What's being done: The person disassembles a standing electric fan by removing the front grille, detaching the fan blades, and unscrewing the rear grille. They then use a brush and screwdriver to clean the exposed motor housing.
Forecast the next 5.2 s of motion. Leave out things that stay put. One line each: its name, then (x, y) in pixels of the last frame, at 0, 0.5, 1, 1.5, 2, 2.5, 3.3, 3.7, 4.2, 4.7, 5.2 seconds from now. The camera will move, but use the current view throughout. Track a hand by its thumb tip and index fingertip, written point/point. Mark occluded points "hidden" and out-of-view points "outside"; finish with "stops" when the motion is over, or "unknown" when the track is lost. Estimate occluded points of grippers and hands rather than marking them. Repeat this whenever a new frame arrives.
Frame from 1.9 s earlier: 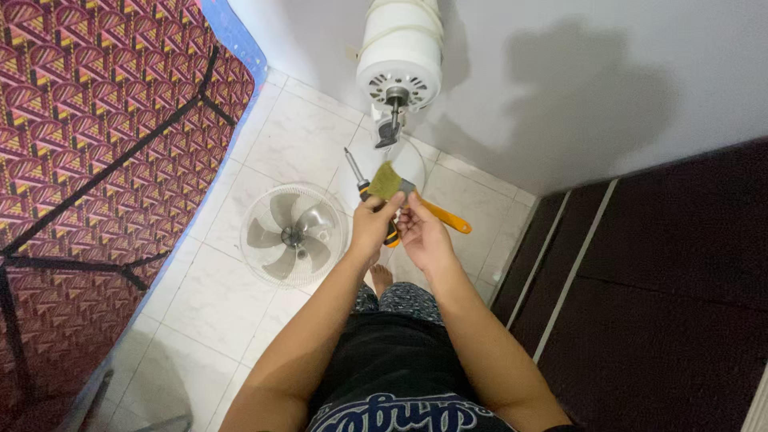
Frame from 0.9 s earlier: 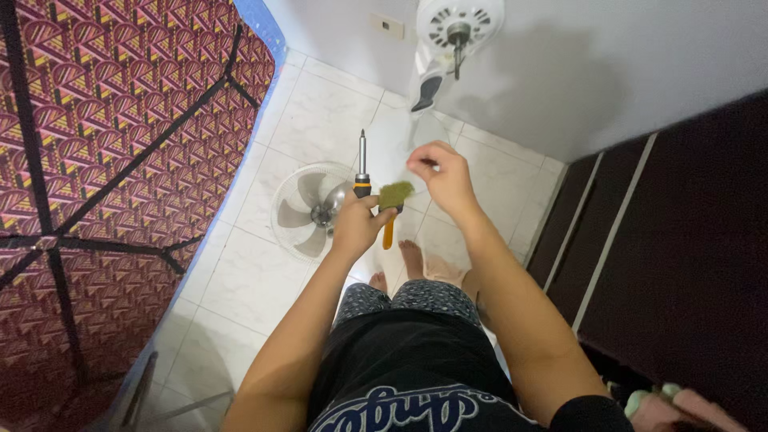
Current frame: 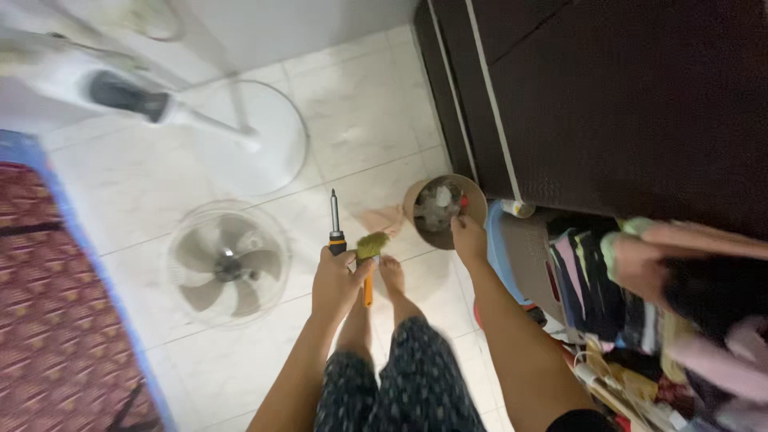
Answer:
black and orange screwdriver: (337, 241) (358, 210) (331, 203) (321, 208) (316, 207) (275, 231) (304, 263) (275, 255) (194, 293) outside outside
paintbrush with orange handle: (368, 268) (382, 226) (357, 212) (346, 213) (346, 210) (358, 216) (340, 210) (297, 244) stops
tan waste bin with trash: (446, 211) (443, 202) (431, 171) (386, 107) (323, 201) stops
left hand: (375, 262)/(358, 254) (386, 223)/(373, 222) (359, 210)/(352, 211) (347, 214)/(342, 212) (343, 208)/(338, 209) (285, 220)/(278, 217) (304, 260)/(295, 255) (271, 258)/(263, 242) (95, 323)/(122, 279) outside outside
right hand: (453, 216)/(457, 221) (443, 219)/(447, 219) (443, 222)/(443, 216) (408, 162)/(408, 161) (369, 199)/(369, 196) (367, 229)/(367, 217) (338, 229)/(340, 219) (282, 258)/(276, 249) (222, 320)/(222, 282) (17, 298)/(37, 237) outside/(9, 236)

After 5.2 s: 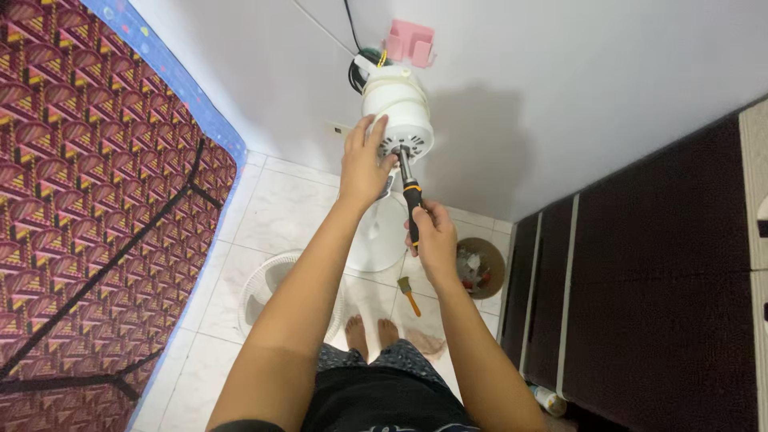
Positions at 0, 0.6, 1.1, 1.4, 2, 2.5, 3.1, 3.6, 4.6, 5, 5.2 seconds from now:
left hand: (393, 158)/(384, 115) (392, 157)/(384, 117) (392, 156)/(386, 118) (394, 160)/(384, 118) (394, 157)/(383, 117) (395, 158)/(385, 118) (381, 156)/(385, 120) (373, 153)/(386, 121) (375, 152)/(385, 121) (375, 154)/(381, 123) (381, 155)/(372, 142)

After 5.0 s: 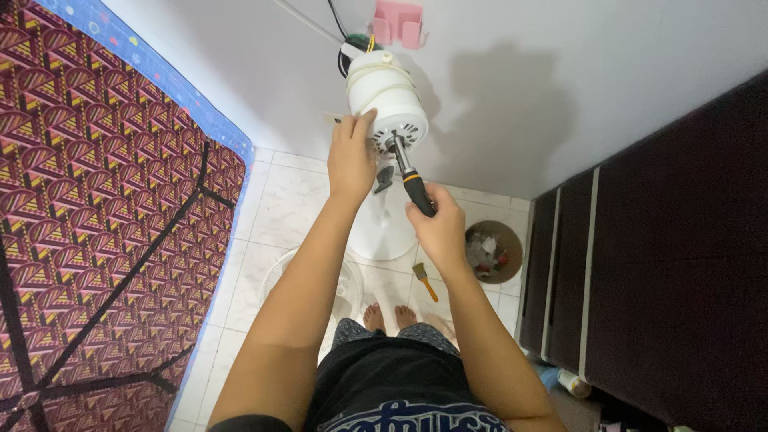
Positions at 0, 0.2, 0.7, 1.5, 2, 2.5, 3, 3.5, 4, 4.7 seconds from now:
black and orange screwdriver: (412, 184) (414, 189) (413, 206) (417, 206) (418, 206) (419, 203) (419, 203) (422, 204) (414, 205) (413, 206)
left hand: (368, 145)/(370, 113) (374, 146)/(363, 133) (410, 162)/(405, 178) (398, 163)/(397, 173) (386, 110)/(369, 81) (395, 115)/(371, 82) (397, 114)/(371, 81) (391, 118)/(363, 89) (431, 229)/(420, 221) (376, 157)/(361, 161)
right hand: (410, 205)/(422, 187) (413, 208)/(419, 195) (427, 198)/(413, 200) (417, 173)/(398, 188) (408, 168)/(394, 181) (406, 166)/(402, 182) (404, 165)/(400, 182) (402, 162)/(405, 186) (399, 165)/(396, 178) (426, 208)/(408, 207)

